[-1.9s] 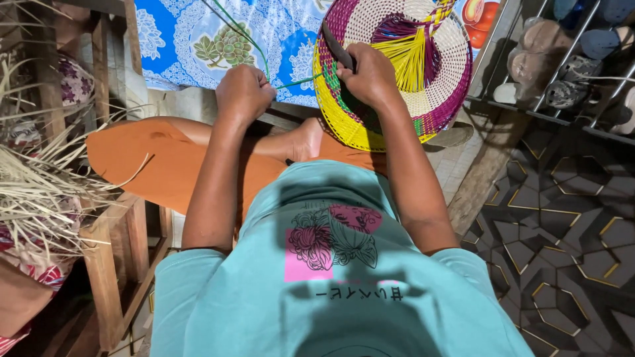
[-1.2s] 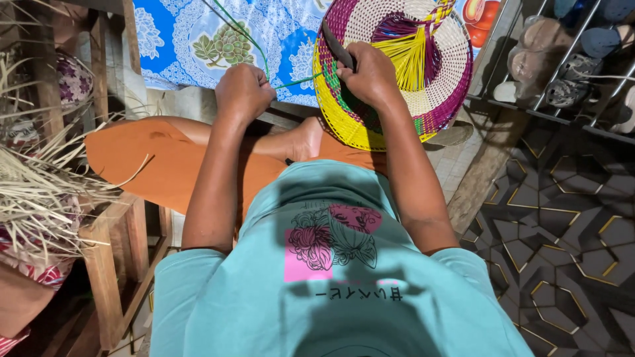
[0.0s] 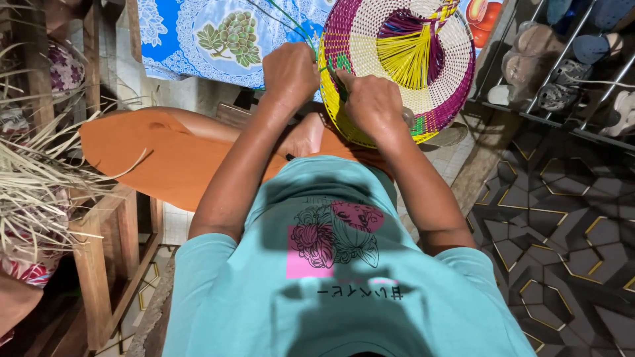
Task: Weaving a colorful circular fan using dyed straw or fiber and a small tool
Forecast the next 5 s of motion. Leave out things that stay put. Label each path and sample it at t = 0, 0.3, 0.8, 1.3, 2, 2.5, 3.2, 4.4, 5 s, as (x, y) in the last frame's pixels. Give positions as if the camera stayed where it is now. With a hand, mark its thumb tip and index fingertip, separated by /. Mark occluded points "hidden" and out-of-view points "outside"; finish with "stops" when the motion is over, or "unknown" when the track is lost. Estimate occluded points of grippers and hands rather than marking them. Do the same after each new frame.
small dark-bladed knife: (341, 87) (341, 89) (355, 80) (371, 53) (382, 40) (385, 41) (380, 36) (343, 44) (341, 43)
green straw strand: (312, 48) (317, 44) (318, 45) (349, 74) (358, 57) (356, 59) (355, 58) (312, 71) (311, 68)
left hand: (312, 64)/(307, 76) (323, 72)/(318, 83) (317, 68)/(324, 60) (326, 86)/(321, 80) (311, 70)/(319, 70) (320, 70)/(322, 64) (325, 75)/(302, 68) (292, 73)/(293, 81) (302, 64)/(286, 71)
right hand: (355, 97)/(337, 72) (349, 90)/(341, 81) (350, 89)/(350, 70) (359, 65)/(376, 76) (371, 48)/(391, 61) (371, 50)/(399, 67) (360, 51)/(379, 54) (343, 58)/(356, 60) (338, 63)/(350, 61)

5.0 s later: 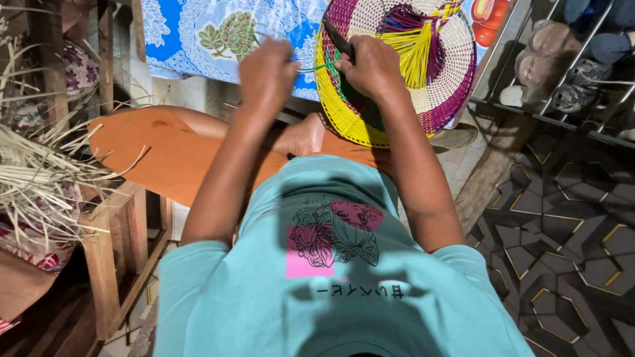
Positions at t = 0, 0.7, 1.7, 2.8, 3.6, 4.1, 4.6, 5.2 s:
green straw strand: (310, 68) (276, 87) (314, 67) (305, 72) (301, 59) (282, 79) (269, 80) (267, 80)
left hand: (301, 64)/(285, 71) (218, 70)/(220, 73) (318, 64)/(300, 77) (287, 78)/(275, 84) (301, 67)/(290, 77) (273, 79)/(270, 88) (260, 84)/(249, 95) (246, 87)/(245, 92)

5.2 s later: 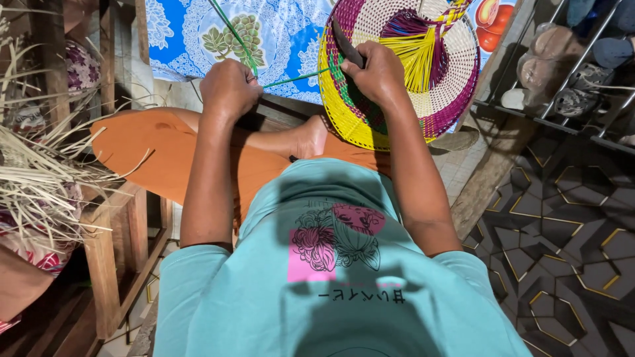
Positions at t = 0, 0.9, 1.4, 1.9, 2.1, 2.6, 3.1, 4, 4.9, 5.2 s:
small dark-bladed knife: (348, 49) (347, 47) (345, 90) (343, 91) (341, 91) (340, 93) (353, 71) (346, 61) (349, 72) (351, 74)
green straw strand: (270, 84) (273, 86) (311, 48) (307, 45) (308, 45) (315, 41) (343, 84) (334, 85) (337, 76) (339, 78)
left hand: (249, 91)/(247, 96) (259, 93)/(246, 98) (318, 72)/(309, 76) (310, 70)/(309, 76) (315, 70)/(312, 82) (327, 67)/(317, 70) (345, 96)/(347, 102) (327, 85)/(323, 64) stops
right hand: (344, 64)/(358, 68) (337, 59)/(358, 71) (360, 100)/(343, 71) (357, 100)/(340, 73) (354, 101)/(342, 73) (350, 104)/(340, 77) (340, 87)/(356, 92) (347, 60)/(360, 64) (352, 64)/(358, 71) (362, 64)/(363, 71)

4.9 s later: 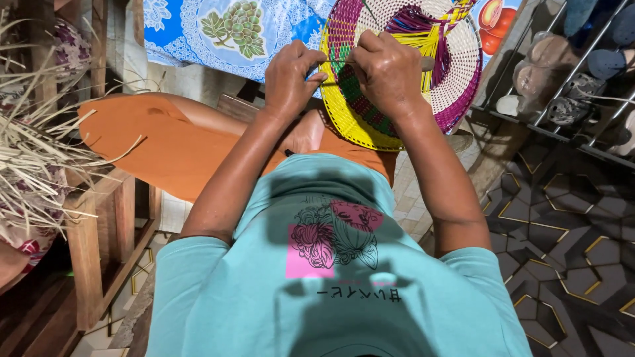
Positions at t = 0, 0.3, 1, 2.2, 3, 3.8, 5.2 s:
small dark-bladed knife: (351, 61) (353, 63) (393, 41) (388, 41) (392, 35) (355, 40) (352, 43)
green straw strand: (339, 65) (341, 67) (363, 57) (357, 58) (358, 56) (317, 70) (327, 65)
left hand: (328, 75)/(325, 55) (330, 77)/(324, 56) (326, 69)/(321, 69) (321, 66)/(327, 65) (318, 65)/(329, 64) (301, 73)/(286, 86) (318, 65)/(303, 72)
right hand: (355, 53)/(361, 61) (365, 54)/(366, 62) (377, 48)/(404, 69) (370, 51)/(395, 67) (376, 48)/(403, 59) (355, 51)/(371, 56) (353, 57)/(366, 56)

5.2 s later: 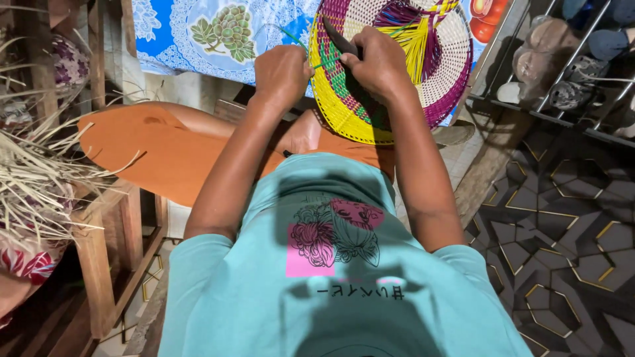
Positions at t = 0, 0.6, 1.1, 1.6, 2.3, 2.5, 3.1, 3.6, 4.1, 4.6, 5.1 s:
green straw strand: (317, 65) (288, 81) (294, 78) (312, 69) (292, 80) (315, 68) (277, 82) (308, 67) (278, 84) (310, 66) (294, 77)
left hand: (309, 66)/(294, 74) (245, 66)/(231, 81) (264, 86)/(257, 95) (305, 71)/(283, 81) (273, 74)/(254, 89) (306, 67)/(291, 78) (262, 93)/(232, 102) (305, 70)/(287, 80) (267, 94)/(250, 102) (302, 69)/(291, 80) (278, 78)/(269, 89)
right hand: (343, 56)/(355, 54) (327, 61)/(355, 56) (345, 57)/(356, 56) (335, 59)/(355, 54) (343, 56)/(355, 55) (346, 55)/(358, 56) (333, 57)/(352, 57) (343, 56)/(357, 54) stops

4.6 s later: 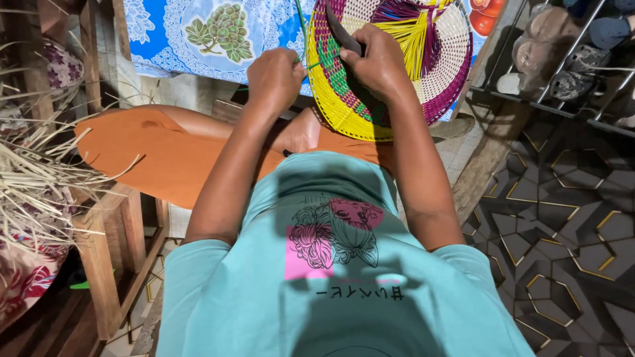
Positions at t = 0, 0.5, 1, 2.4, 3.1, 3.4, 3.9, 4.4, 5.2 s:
colorful round woven fan: (390, 52) (390, 53) (391, 53) (386, 52) (385, 52) (385, 52) (388, 61) (385, 81) (385, 85)
small dark-bladed knife: (343, 36) (342, 36) (342, 37) (338, 86) (335, 85) (335, 85) (334, 91) (339, 99) (369, 120)
green straw strand: (308, 64) (292, 76) (282, 79) (310, 67) (312, 48) (315, 51) (308, 57) (277, 98) (348, 132)
left hand: (299, 67)/(289, 80) (275, 78)/(266, 89) (269, 82)/(255, 92) (311, 73)/(293, 72) (308, 63)/(300, 73) (316, 67)/(305, 74) (308, 66)/(299, 68) (268, 120)/(275, 110) (347, 130)/(323, 145)
right hand: (342, 53)/(353, 49) (341, 55)/(354, 52) (341, 55)/(354, 52) (357, 97)/(337, 66) (351, 94)/(334, 67) (348, 96)/(335, 68) (342, 93)/(337, 82) (358, 107)/(336, 85) (353, 129)/(357, 131)

